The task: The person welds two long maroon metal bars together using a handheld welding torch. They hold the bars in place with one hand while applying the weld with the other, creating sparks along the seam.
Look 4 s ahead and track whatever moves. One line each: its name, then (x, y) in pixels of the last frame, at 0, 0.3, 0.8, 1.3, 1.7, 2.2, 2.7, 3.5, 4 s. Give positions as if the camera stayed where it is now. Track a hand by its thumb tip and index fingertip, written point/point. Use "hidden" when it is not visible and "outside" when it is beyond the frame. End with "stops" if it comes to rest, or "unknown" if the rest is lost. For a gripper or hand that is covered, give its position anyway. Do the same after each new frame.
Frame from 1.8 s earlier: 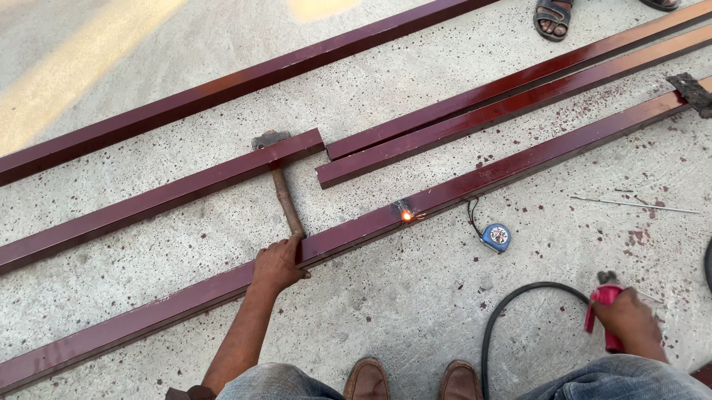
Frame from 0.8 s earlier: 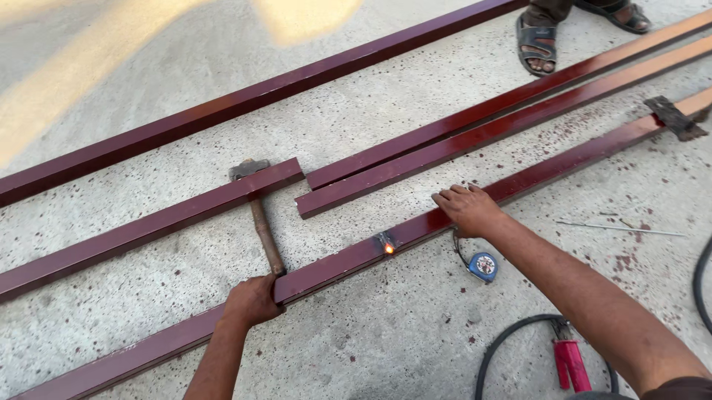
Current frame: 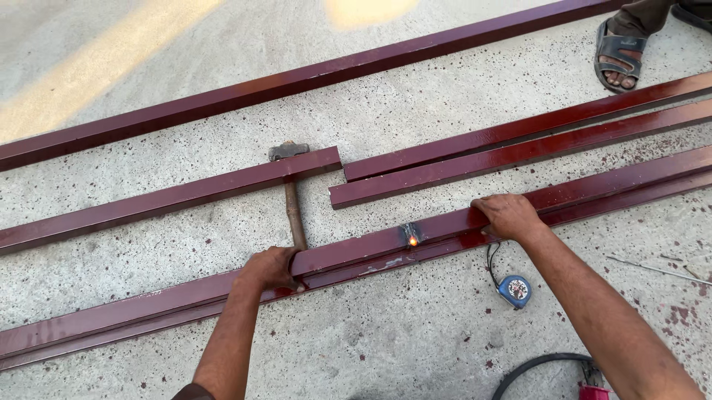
red welding electrode holder: (593, 390) (593, 390) (593, 390) (593, 390) (593, 390) (593, 390) (602, 386) outside (520, 299)
long maroon metal bar with weld seam: (409, 234) (412, 239) (418, 247) (418, 245) (420, 250) (420, 241) stops
left hand: (302, 293)/(301, 258) (305, 296)/(298, 249) (305, 300)/(304, 252) (306, 303)/(304, 258) (306, 304)/(304, 260) (318, 306)/(306, 243) (325, 290)/(312, 233) stops
right hand: (484, 234)/(476, 201) (483, 234)/(479, 201) (490, 242)/(487, 218) (485, 244)/(492, 222) (489, 243)/(488, 219) (531, 276)/(566, 229) (579, 398)/outside (648, 355)/outside (501, 320)/(514, 259)

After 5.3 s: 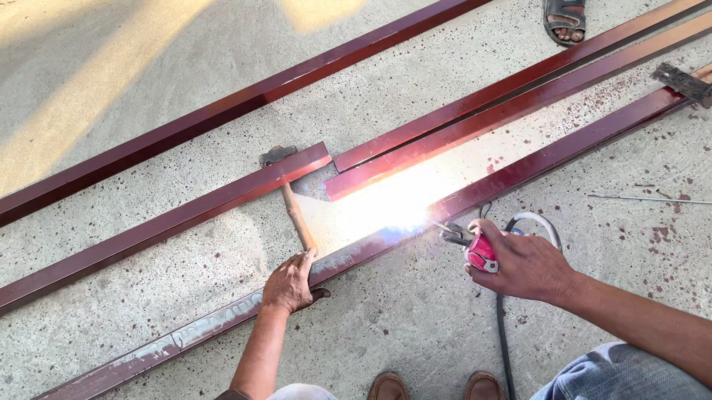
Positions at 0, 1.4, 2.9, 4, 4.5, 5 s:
right hand: (475, 271)/(477, 219) (473, 272)/(473, 219) (475, 280)/(472, 224) (474, 284)/(469, 227) stops

